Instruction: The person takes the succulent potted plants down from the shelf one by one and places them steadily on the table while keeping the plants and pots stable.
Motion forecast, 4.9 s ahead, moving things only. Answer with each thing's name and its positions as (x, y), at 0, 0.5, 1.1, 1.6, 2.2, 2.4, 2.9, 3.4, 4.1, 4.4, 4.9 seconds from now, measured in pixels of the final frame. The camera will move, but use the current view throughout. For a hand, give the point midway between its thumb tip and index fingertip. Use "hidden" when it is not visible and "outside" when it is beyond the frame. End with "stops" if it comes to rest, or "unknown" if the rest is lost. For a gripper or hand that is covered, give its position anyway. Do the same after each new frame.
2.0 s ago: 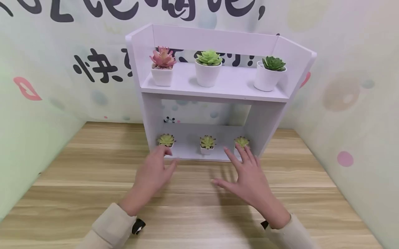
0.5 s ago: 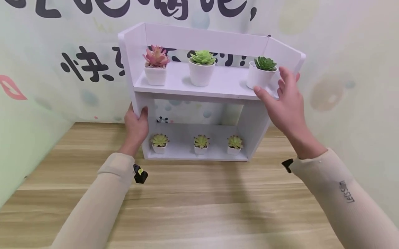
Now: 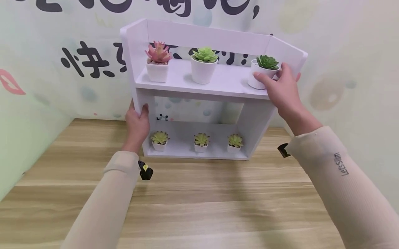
dark green succulent in round white pot: (264, 72) (262, 71) (263, 75) (252, 111) (237, 142) (235, 146) (227, 155) (226, 160) stops
right hand: (268, 65) (258, 68) (259, 73) (252, 110) (235, 141) (233, 147) (227, 155) (226, 161) (226, 163) (229, 162) (231, 158)

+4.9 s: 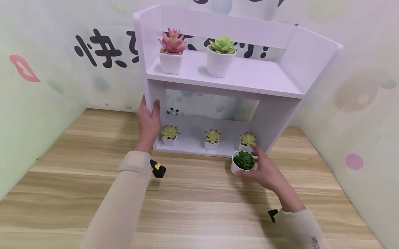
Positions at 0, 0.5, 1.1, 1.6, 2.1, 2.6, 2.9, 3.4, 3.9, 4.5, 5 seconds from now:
dark green succulent in round white pot: (243, 163) (234, 167) stops
light green succulent in round white pot: (221, 57) (221, 57) (221, 57) (221, 57) (221, 57) (223, 59) (226, 64) (221, 103) (213, 131) (211, 146) (210, 152)
right hand: (243, 158) (251, 134) (247, 72) (224, 55) (213, 55) (216, 55) (218, 61) (215, 101) (208, 129) (207, 144) (206, 150)

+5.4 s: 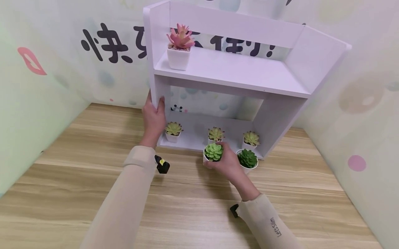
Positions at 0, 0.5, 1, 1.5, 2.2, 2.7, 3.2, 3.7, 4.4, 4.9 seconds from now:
light green succulent in round white pot: (213, 154) (214, 156) (215, 157) (210, 162) stops
pink succulent in square white pot: (180, 47) (180, 47) (180, 47) (180, 47) (180, 47) (180, 47) (179, 48) (180, 48) (182, 53) (192, 86)
right hand: (210, 152) (212, 155) (212, 153) (214, 140) (203, 92) (190, 65) (184, 55) (179, 53) (178, 61) (187, 90)

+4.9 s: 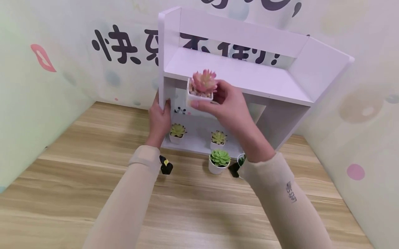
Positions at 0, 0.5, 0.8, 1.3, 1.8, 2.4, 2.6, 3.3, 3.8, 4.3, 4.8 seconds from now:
pink succulent in square white pot: (201, 90) (198, 127) (196, 135) (191, 151) (191, 158) stops
right hand: (196, 93) (194, 126) (193, 136) (188, 152) (189, 160) (192, 157) (193, 154) (226, 141) (251, 137) (256, 143) (252, 144)

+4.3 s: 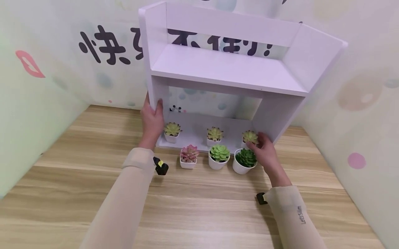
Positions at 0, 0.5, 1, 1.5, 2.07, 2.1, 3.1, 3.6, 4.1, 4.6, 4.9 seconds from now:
yellow-green succulent in small white pot: (249, 140) (249, 140) (251, 136) (253, 131) (246, 147) (246, 147) (253, 174) (250, 179) stops
right hand: (252, 138) (249, 139) (252, 135) (253, 130) (245, 145) (245, 146) (251, 175) (248, 179) (246, 179) (257, 168) (242, 146)

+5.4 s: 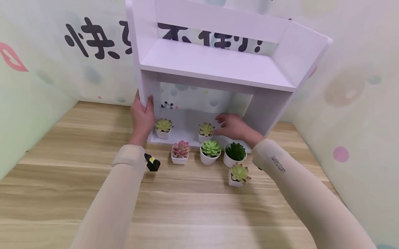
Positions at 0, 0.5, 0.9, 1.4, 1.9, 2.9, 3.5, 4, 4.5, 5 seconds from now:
yellow-green succulent in small white pot: (206, 131) (204, 131) (205, 130) (205, 130) (212, 123) (212, 172) (208, 176) (207, 175) (205, 178) (205, 178)
right hand: (213, 127) (201, 127) (202, 129) (203, 130) (210, 123) (211, 170) (208, 175) (203, 171) (184, 157) (171, 130)

